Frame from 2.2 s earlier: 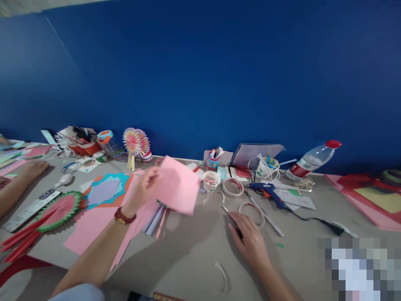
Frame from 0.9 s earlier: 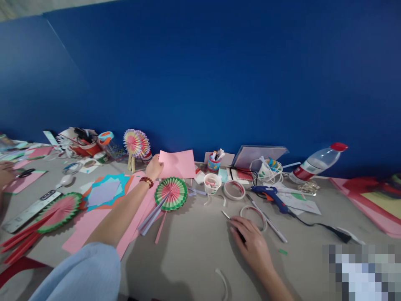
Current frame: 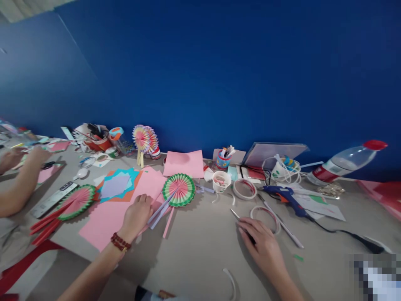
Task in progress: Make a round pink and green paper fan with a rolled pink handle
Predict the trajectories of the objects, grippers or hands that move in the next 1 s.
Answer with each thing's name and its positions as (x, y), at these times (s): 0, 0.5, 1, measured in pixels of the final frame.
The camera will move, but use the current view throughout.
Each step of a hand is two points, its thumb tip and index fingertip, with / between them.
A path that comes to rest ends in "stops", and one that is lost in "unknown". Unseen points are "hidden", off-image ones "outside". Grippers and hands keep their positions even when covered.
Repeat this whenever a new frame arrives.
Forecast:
left hand: (148, 205)/(150, 203) (143, 200)/(145, 204) (147, 197)/(139, 203)

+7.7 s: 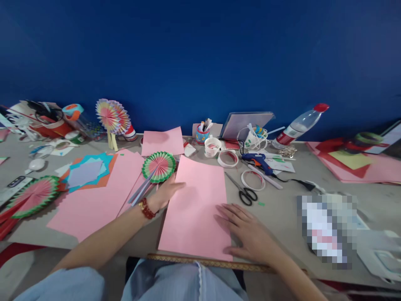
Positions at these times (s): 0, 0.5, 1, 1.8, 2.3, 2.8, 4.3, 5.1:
large pink paper sheet: (197, 207) (199, 211) (201, 208) (200, 204) (201, 202) (200, 207) (196, 203) (195, 195)
round pink and green paper fan: (159, 167) (159, 167) (160, 167) (158, 166) (147, 139) (160, 146) (158, 152) (158, 152)
right hand: (227, 251)/(216, 217) (227, 239)/(218, 217) (236, 221)/(222, 216) (233, 222)/(223, 217) (233, 222)/(224, 216) (234, 224)/(224, 217) (227, 221)/(228, 231) (217, 193)/(221, 200)

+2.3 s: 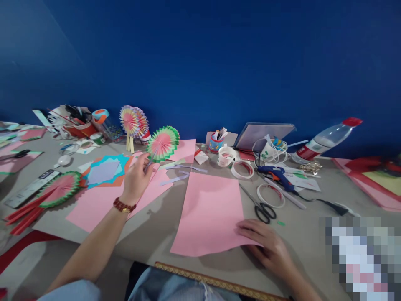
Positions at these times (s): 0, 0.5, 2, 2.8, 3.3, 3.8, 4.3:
large pink paper sheet: (212, 212) (211, 218) (208, 213) (206, 205) stops
round pink and green paper fan: (164, 144) (174, 151) (172, 157) stops
left hand: (154, 165)/(151, 156) (166, 163)/(165, 154) (177, 218)/(176, 227) (203, 241)/(210, 212) (200, 235)/(208, 210) (191, 230)/(200, 209) (203, 243)/(210, 212)
right hand: (248, 239)/(237, 231) (250, 242)/(238, 233) (242, 237)/(242, 250) (230, 205)/(234, 213) (228, 207)/(224, 190) (228, 206)/(222, 196) (230, 207)/(221, 199)

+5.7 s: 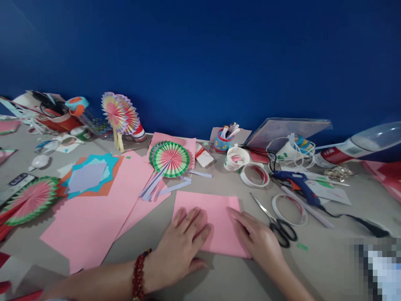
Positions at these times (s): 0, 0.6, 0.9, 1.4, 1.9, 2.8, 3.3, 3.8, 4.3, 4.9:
left hand: (207, 265)/(212, 226) (207, 265)/(213, 225) (206, 264)/(212, 226) (201, 261)/(212, 227) (201, 260)/(212, 227) (200, 260)/(210, 227) (201, 263)/(210, 227) (197, 282)/(206, 231) outside/(193, 251) (207, 296)/(217, 237)
right hand: (239, 221)/(228, 210) (239, 222)/(228, 211) (239, 221)/(227, 210) (241, 222)/(230, 209) (242, 221)/(232, 208) (240, 219)/(231, 206) (236, 225)/(226, 217) (224, 232)/(217, 224) stops

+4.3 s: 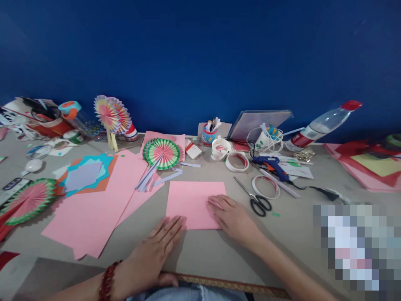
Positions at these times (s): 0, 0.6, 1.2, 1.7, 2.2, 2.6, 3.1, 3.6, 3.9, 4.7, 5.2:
lavender craft knife: (281, 184) (281, 184) (281, 184) (281, 184) (281, 184) (281, 184) (281, 184) (281, 184) (281, 184) (268, 172) (268, 176)
left hand: (180, 286)/(187, 228) (200, 259)/(207, 214) (194, 274)/(213, 227) (195, 271)/(213, 231) (195, 271)/(214, 231) (184, 274)/(200, 228) (159, 269)/(169, 228) (155, 267)/(166, 230) (184, 227)/(193, 206) unknown
right hand: (214, 214)/(206, 206) (215, 212)/(207, 206) (215, 224)/(207, 206) (220, 228)/(214, 205) (226, 243)/(217, 210) (221, 258)/(214, 221) (235, 261)/(229, 226) (243, 258)/(235, 230) (221, 230)/(213, 208) (280, 184)/(272, 177) (272, 182)/(274, 179)

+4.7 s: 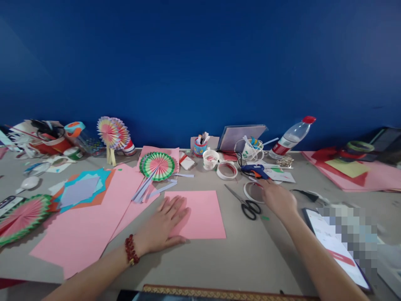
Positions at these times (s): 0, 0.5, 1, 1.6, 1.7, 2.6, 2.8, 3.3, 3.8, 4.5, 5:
lavender craft knife: (254, 179) (255, 183) (228, 195) (226, 201) (226, 201) (223, 214) (222, 211) (229, 205) (214, 199) (216, 191) (227, 222)
right hand: (265, 189)/(259, 183) (259, 189)/(261, 186) (240, 201)/(231, 195) (236, 209)/(229, 201) (235, 208)/(229, 201) (238, 222)/(222, 214) (238, 220)/(225, 211) (235, 210)/(229, 202) (211, 200)/(214, 208) (220, 194)/(218, 189) (239, 227)/(231, 223)

